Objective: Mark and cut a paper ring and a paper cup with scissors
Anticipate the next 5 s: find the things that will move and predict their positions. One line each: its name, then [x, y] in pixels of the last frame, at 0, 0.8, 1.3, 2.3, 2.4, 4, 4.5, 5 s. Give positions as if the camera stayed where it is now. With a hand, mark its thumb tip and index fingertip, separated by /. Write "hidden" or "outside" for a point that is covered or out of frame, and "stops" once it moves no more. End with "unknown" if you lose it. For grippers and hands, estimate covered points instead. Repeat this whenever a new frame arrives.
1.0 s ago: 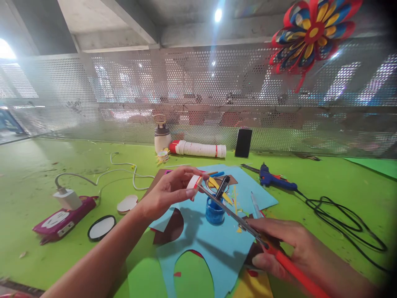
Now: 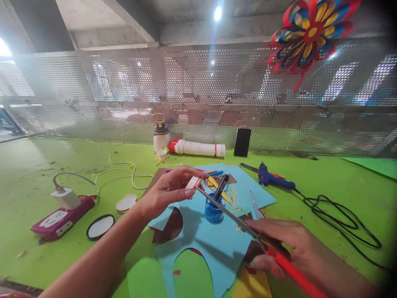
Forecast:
left hand: [195, 193]/[205, 178] [195, 194]/[205, 178] [195, 194]/[205, 179] [198, 195]/[207, 179] [199, 195]/[207, 178] [188, 197]/[202, 176] stops
right hand: [245, 257]/[237, 250] [247, 256]/[231, 239] [246, 256]/[234, 243] [246, 254]/[236, 246] [246, 256]/[238, 248] unknown

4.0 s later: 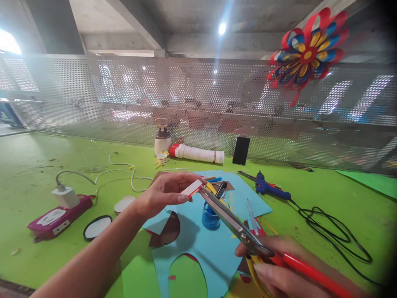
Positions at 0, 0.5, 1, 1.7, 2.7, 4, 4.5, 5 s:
left hand: [189, 201]/[203, 182] [189, 203]/[203, 183] [190, 203]/[203, 183] [190, 204]/[202, 184] [185, 192]/[192, 171] [207, 199]/[203, 175] stops

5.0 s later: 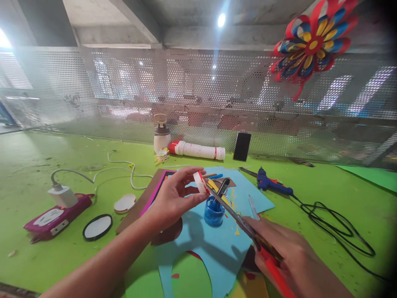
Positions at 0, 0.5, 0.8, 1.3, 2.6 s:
right hand: [253, 246]/[238, 242] [247, 251]/[236, 254] [243, 252]/[229, 248] [245, 254]/[230, 245] [250, 252]/[237, 249]

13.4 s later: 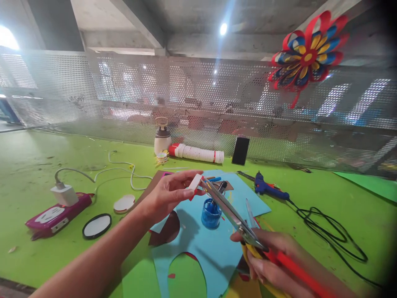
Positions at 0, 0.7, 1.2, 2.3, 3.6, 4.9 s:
scissors with red and yellow handles: [254, 240] [248, 238] [244, 234] [246, 236] [249, 231] [248, 232]
white paper cup base with red edge: [195, 184] [195, 180] [196, 179] [197, 179] [196, 186] [185, 197]
left hand: [195, 193]/[204, 175] [203, 191]/[199, 167] [204, 189]/[197, 164] [203, 185]/[198, 167] [192, 172]/[205, 183] [190, 172]/[197, 194]
right hand: [249, 260]/[234, 241] [243, 246]/[226, 231] [248, 246]/[228, 223] [256, 240]/[237, 218] [251, 239]/[235, 225] [257, 236]/[238, 217]

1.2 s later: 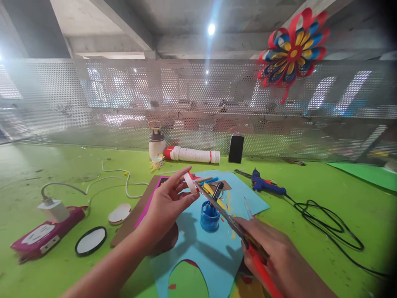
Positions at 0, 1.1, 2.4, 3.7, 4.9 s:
white paper cup base with red edge: [191, 183] [192, 184] [191, 191] [180, 204] [185, 209]
left hand: [200, 193]/[191, 167] [199, 190]/[192, 171] [186, 177]/[200, 187] [184, 177]/[193, 199] [189, 181]/[193, 200]
right hand: [248, 248]/[227, 225] [255, 241]/[235, 219] [250, 240]/[234, 227] [256, 237]/[236, 219] [261, 238]/[236, 220]

